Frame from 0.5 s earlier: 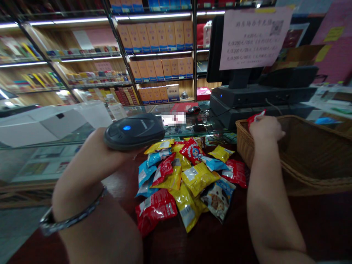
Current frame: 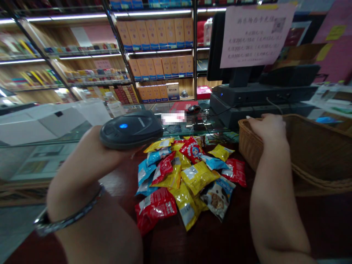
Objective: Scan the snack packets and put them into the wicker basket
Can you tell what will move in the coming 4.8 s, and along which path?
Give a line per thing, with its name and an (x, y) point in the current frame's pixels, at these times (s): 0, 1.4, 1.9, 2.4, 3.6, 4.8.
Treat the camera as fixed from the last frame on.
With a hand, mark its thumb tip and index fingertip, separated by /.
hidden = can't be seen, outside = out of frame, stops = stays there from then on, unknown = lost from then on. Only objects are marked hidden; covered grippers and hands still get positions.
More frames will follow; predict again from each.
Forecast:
dark handheld barcode scanner: (131, 130) (132, 129) (130, 129) (145, 133) (149, 134) (137, 131)
yellow snack packet: (221, 152) (219, 153) (217, 129) (208, 123) (208, 117) hidden
left hand: (145, 146)/(145, 134) (145, 146)/(145, 131) (143, 145)/(141, 128) (150, 150)/(150, 144) (156, 150)/(158, 140) (149, 149)/(148, 136)
right hand: (248, 118)/(260, 119) (215, 152)/(220, 150) (217, 126)/(219, 124) (212, 115)/(212, 116) (217, 109)/(214, 110) (241, 130)/(238, 121)

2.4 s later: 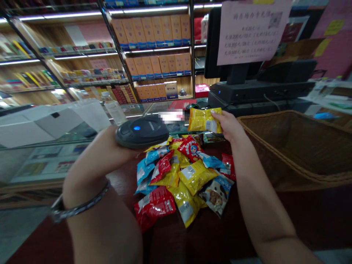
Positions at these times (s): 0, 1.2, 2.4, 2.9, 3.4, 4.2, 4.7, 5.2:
dark handheld barcode scanner: (142, 132) (146, 133) (133, 130) (131, 130) stops
light blue snack packet: (211, 161) (211, 161) (211, 161) (211, 161) (211, 161) (215, 159) (209, 132) (212, 121)
left hand: (147, 149)/(148, 143) (153, 149)/(156, 139) (146, 147)/(145, 135) (147, 147)/(145, 129) stops
right hand: (210, 113)/(209, 114) (214, 107)/(211, 108) (239, 128)/(236, 119) (243, 128)/(242, 125) (239, 129)/(237, 128) (212, 162)/(210, 156) (207, 127)/(207, 124) (208, 124)/(212, 113)

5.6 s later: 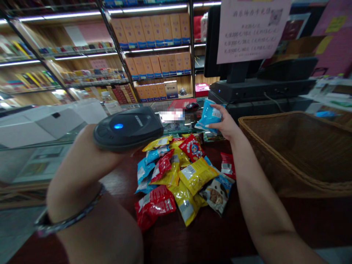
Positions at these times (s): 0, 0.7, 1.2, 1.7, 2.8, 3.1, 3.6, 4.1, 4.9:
dark handheld barcode scanner: (129, 129) (144, 134) (144, 134) (135, 130) stops
light blue snack packet: (210, 116) (207, 115) (204, 115) hidden (293, 163) stops
red snack packet: (191, 148) (191, 148) (191, 148) (191, 148) (191, 146) (184, 134) (184, 144) (188, 130) (254, 103)
left hand: (144, 146)/(143, 128) (148, 148)/(151, 142) (148, 148)/(152, 140) (146, 147)/(144, 131) (145, 147)/(142, 132) (144, 147)/(141, 128) (144, 148)/(140, 129) (145, 146)/(146, 135) (143, 144)/(142, 132)
right hand: (207, 126)/(210, 106) (205, 128)/(204, 104) (205, 127)/(203, 103) (259, 113)/(292, 102) (198, 147)/(193, 142) (194, 137)/(188, 132) (186, 145)/(182, 134) (193, 138)/(185, 118) (241, 111)/(265, 91)

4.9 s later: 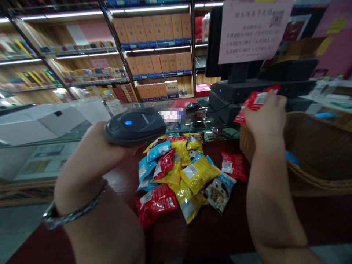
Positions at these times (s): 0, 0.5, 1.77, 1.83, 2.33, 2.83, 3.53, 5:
red snack packet: (255, 103) (286, 149) (286, 149) (286, 149) (286, 149) (286, 149) (286, 149) hidden
red snack packet: (163, 165) (163, 165) (187, 149) (187, 150) (188, 146) (204, 122) (208, 117) (278, 149)
left hand: (146, 141)/(145, 130) (148, 143)/(146, 128) (147, 143)/(144, 125) (146, 142)/(143, 126) (146, 143)/(143, 127) (146, 144)/(144, 136) (145, 147)/(146, 142) (147, 145)/(145, 134)
right hand: (242, 110)/(265, 91) (233, 116)/(245, 102) (187, 146)/(192, 138) (187, 148)/(193, 133) (190, 149)/(189, 140) (202, 123)/(203, 108) (204, 128)/(207, 103) (221, 136)/(219, 124)

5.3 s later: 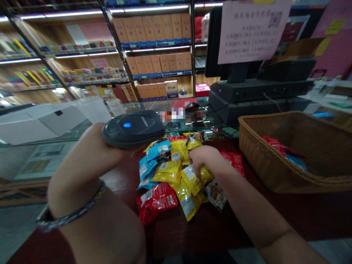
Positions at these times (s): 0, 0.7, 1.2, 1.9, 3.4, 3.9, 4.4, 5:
dark handheld barcode scanner: (134, 129) (135, 129) (143, 135) (138, 132) (135, 133) (137, 132) stops
yellow snack packet: (196, 177) (200, 140) (196, 132) (253, 104) (293, 158) stops
red snack packet: (234, 162) (234, 162) (234, 162) (234, 162) (230, 165) (213, 132) (205, 124) (203, 125)
left hand: (146, 144)/(145, 136) (146, 144)/(146, 134) (149, 150)/(155, 139) (144, 148)/(148, 138) (142, 150)/(144, 143) (144, 150)/(146, 143) (146, 149)/(148, 143) (146, 148)/(150, 138)
right hand: (201, 180)/(195, 169) (198, 133)/(192, 122) (199, 138)/(190, 115) (247, 115)/(248, 97) (225, 159)/(224, 153) (214, 124)/(217, 120) (208, 112)/(214, 112) (207, 114)/(208, 113)

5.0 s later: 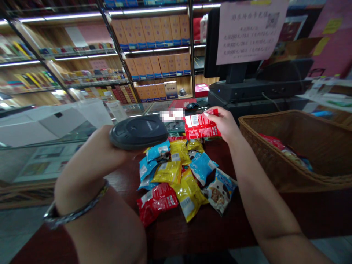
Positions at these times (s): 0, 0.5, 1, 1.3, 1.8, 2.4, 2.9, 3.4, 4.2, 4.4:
red snack packet: (202, 125) (259, 100) (269, 127) (275, 143) stops
yellow snack packet: (195, 145) (195, 145) (195, 145) (195, 145) (193, 144) (198, 148) (203, 148) (207, 127) (199, 125) (198, 124)
right hand: (206, 115)/(207, 114) (270, 93)/(271, 81) (261, 102)/(260, 91) (212, 124)/(208, 118) (199, 152)/(191, 143) (203, 152)/(199, 145) (203, 153)/(201, 147) (205, 124)/(211, 109) (201, 130)/(196, 110) (200, 131)/(195, 109)

